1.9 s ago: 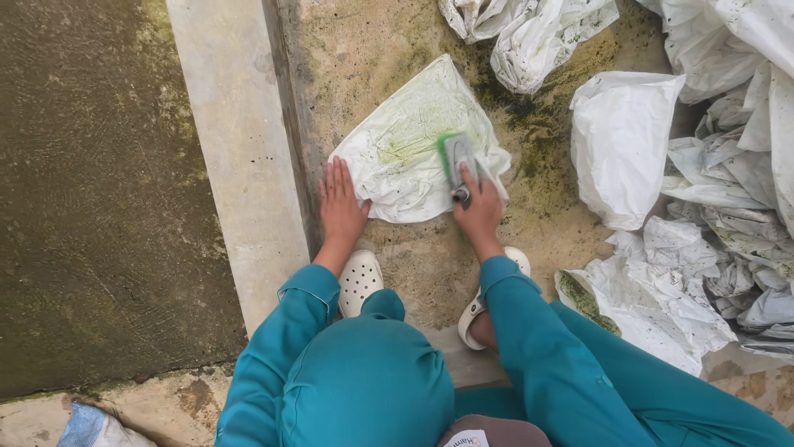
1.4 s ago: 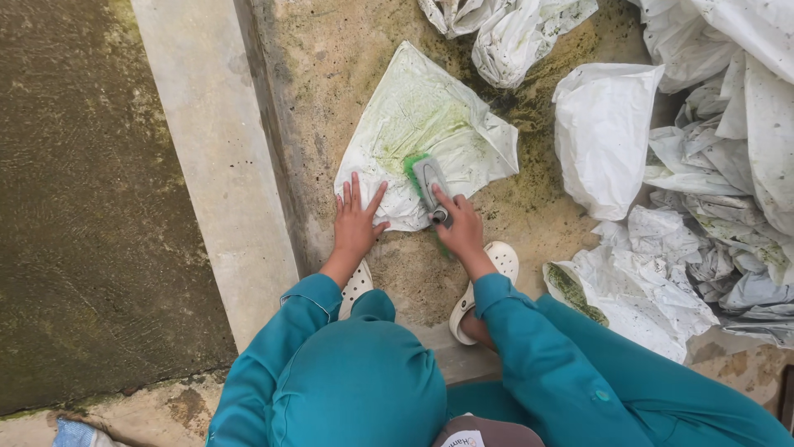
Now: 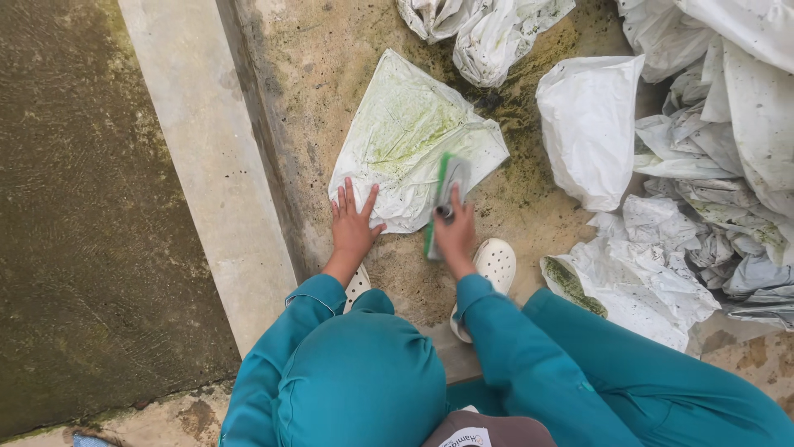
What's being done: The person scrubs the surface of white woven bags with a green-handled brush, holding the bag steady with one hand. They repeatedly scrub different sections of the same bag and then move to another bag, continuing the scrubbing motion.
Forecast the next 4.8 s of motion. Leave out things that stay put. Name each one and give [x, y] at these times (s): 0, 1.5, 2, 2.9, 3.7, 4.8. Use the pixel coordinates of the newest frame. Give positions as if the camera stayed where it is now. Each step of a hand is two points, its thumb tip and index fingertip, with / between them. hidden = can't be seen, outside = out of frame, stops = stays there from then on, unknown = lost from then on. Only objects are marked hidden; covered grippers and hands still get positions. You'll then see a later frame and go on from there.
green and grey scrub brush: [447, 205] [447, 227] [429, 205] [418, 202] [400, 170] [391, 169]
white bag with green algae smears: [416, 144] [411, 145] [401, 146] [403, 147] [399, 149] [404, 145]
left hand: [386, 225]/[376, 185] [386, 227]/[375, 185] [374, 210]/[338, 178] [372, 220]/[345, 183] [370, 217]/[326, 180] [370, 219]/[333, 187]
right hand: [432, 212]/[451, 185] [433, 235]/[447, 205] [422, 211]/[437, 182] [414, 217]/[413, 186] [391, 182]/[394, 148] [405, 195]/[387, 165]

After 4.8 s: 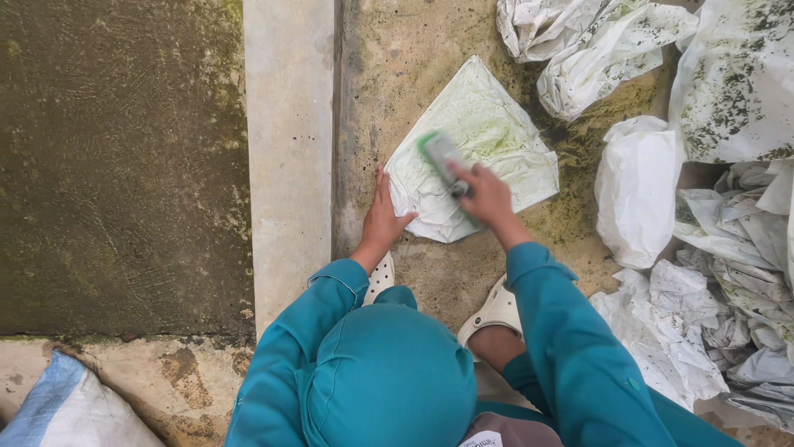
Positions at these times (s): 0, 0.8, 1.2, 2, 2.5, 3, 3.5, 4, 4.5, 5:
green and grey scrub brush: [449, 171] [453, 206] [492, 196] [446, 222] [488, 216] [497, 202] [535, 186] [515, 210] [557, 195] [520, 195]
white bag with green algae smears: [471, 151] [477, 151] [468, 153] [466, 153] [464, 153] [462, 152] [459, 155] [465, 153] [457, 145] [447, 142]
left hand: [416, 215]/[389, 173] [419, 215]/[393, 175] [414, 216]/[390, 177] [410, 221]/[388, 178] [409, 223]/[388, 177] [407, 222]/[387, 178] [405, 223]/[383, 184] [417, 197]/[406, 179] [437, 207]/[432, 201] [394, 163]/[386, 158]
right hand: [455, 199]/[446, 166] [450, 221]/[453, 191] [477, 201]/[500, 176] [445, 246]/[447, 219] [503, 239]/[488, 216] [523, 226]/[497, 206] [547, 215]/[533, 187] [509, 215]/[539, 198] [552, 202]/[589, 191] [517, 203]/[545, 185]

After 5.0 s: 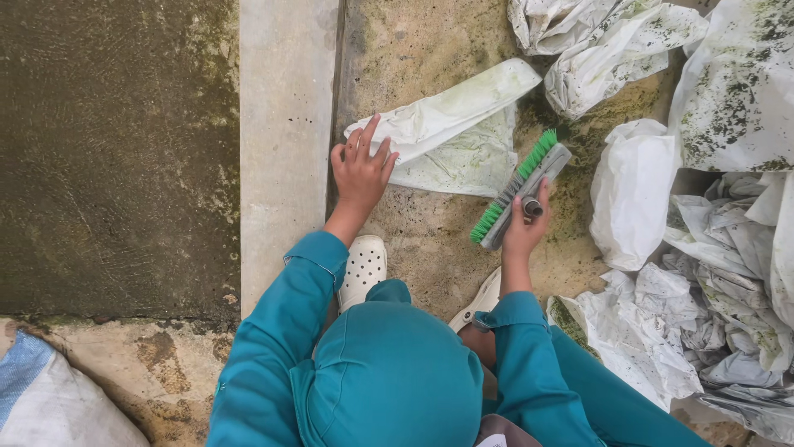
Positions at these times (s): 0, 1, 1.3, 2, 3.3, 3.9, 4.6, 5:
green and grey scrub brush: [522, 190] [497, 189] [532, 181] [483, 170] [503, 162] [434, 154] [428, 182] [431, 183]
left hand: [396, 149]/[386, 144] [391, 120]/[393, 103] [407, 157]/[405, 152] [402, 190]/[405, 184] [399, 189]/[407, 187] [401, 208]/[407, 189] stops
right hand: [518, 198]/[549, 182] [492, 192]/[515, 170] [528, 187]/[556, 170] [473, 201]/[482, 178] [486, 172]/[498, 150] [443, 191]/[433, 160] [422, 202]/[420, 176] [430, 204]/[425, 183]

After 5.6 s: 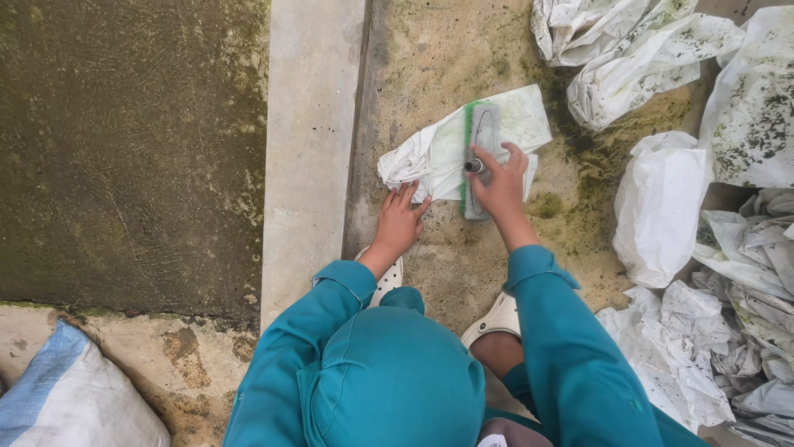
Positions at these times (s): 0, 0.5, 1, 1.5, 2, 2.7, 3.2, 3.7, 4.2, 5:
green and grey scrub brush: [480, 159] [454, 171] [492, 164] [455, 182] [513, 225] [552, 213] [448, 191] [473, 196] [572, 183] [588, 203]
white bag with green algae smears: [468, 144] [473, 145] [465, 144] [473, 141] [470, 147] [483, 123] [469, 125] [465, 127] [474, 127] [480, 141]
left hand: [419, 221]/[429, 202] [418, 224]/[429, 203] [418, 224]/[428, 204] [416, 222]/[428, 202] [410, 199]/[426, 185] [435, 119]/[440, 124] [393, 179]/[378, 165] [393, 176]/[369, 164] [424, 150]/[401, 134] [441, 229]/[441, 203]
right hand: [468, 178]/[473, 149] [453, 195]/[445, 174] [485, 170]/[486, 147] [450, 193]/[444, 170] [520, 218]/[539, 204] [566, 209]/[588, 197] [442, 217]/[443, 195] [472, 223]/[467, 201] [577, 174]/[593, 152] [593, 188]/[632, 177]

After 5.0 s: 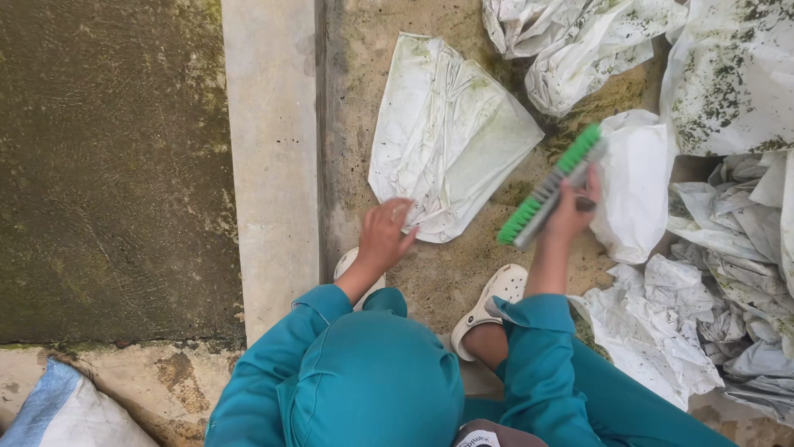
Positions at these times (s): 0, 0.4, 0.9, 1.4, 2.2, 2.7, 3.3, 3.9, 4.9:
green and grey scrub brush: [552, 186] [421, 165] [431, 118] [433, 95] [422, 114] [455, 124] [477, 137] [524, 157] [543, 192]
white bag with green algae smears: [444, 137] [448, 131] [440, 128] [436, 126] [436, 121] [438, 126] [441, 129] [444, 135] [575, 85]
left hand: [416, 227]/[414, 201] [401, 219]/[386, 192] [401, 216]/[388, 193] [403, 215]/[388, 188] [402, 218]/[389, 192] [401, 221]/[389, 194] [402, 221]/[389, 194] [402, 221]/[388, 195] [496, 72]/[479, 73]
right hand: [555, 171]/[591, 157] [425, 190]/[412, 168] [434, 145]/[420, 121] [437, 112]/[418, 85] [415, 133]/[403, 101] [446, 140]/[440, 109] [467, 158]/[463, 132] [516, 179]/[512, 154] [556, 233]/[589, 182]

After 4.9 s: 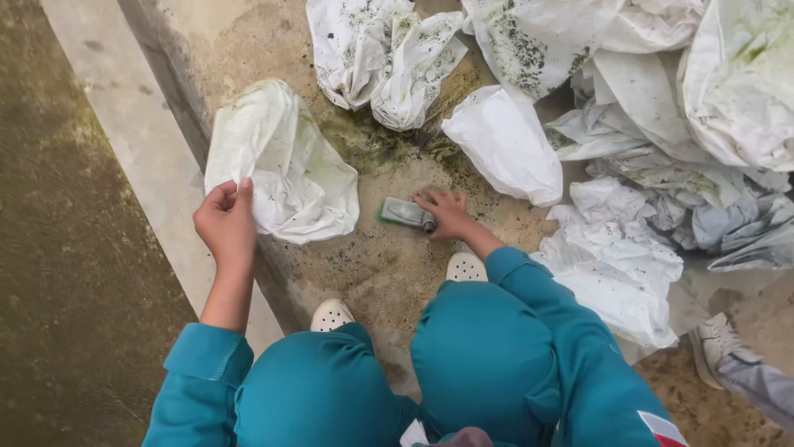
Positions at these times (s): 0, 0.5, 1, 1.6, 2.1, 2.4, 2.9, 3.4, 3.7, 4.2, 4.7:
green and grey scrub brush: [408, 215] [387, 259] [387, 259] [387, 259] [387, 259] [387, 259] [387, 259] [387, 259] [380, 259] [424, 213] [390, 194]
white bag with green algae smears: [279, 164] [462, 124] outside [772, 81] [641, 45] [641, 45] [641, 45] hidden hidden hidden hidden
white bag with dark moss patches: [533, 40] [533, 40] [533, 40] [533, 40] [533, 40] [415, 61] [408, 94] [398, 95] stops
white bag with small green specks: [651, 22] [651, 22] [651, 22] [651, 22] [589, 7] [462, 7] [344, 86] [320, 146] [297, 173] [286, 221] [285, 246]
left hand: [250, 182]/[245, 187] [376, 168]/[358, 146] [358, 210]/[344, 180] [370, 233]/[356, 201] [345, 241]/[331, 223] [350, 239]/[337, 222] [343, 213]/[326, 198] [313, 225]/[283, 213] [286, 250]/[279, 240] [295, 290]/[283, 281] [306, 300]/[291, 293]
right hand: [420, 238]/[413, 191] [495, 133]/[486, 114] outside [629, 110]/[645, 75] [547, 41]/[572, 39] [443, 64]/[446, 70] [358, 192]/[343, 183] [388, 249]/[377, 240] [390, 284]/[380, 252] [418, 225]/[428, 215] [383, 199]/[386, 192]

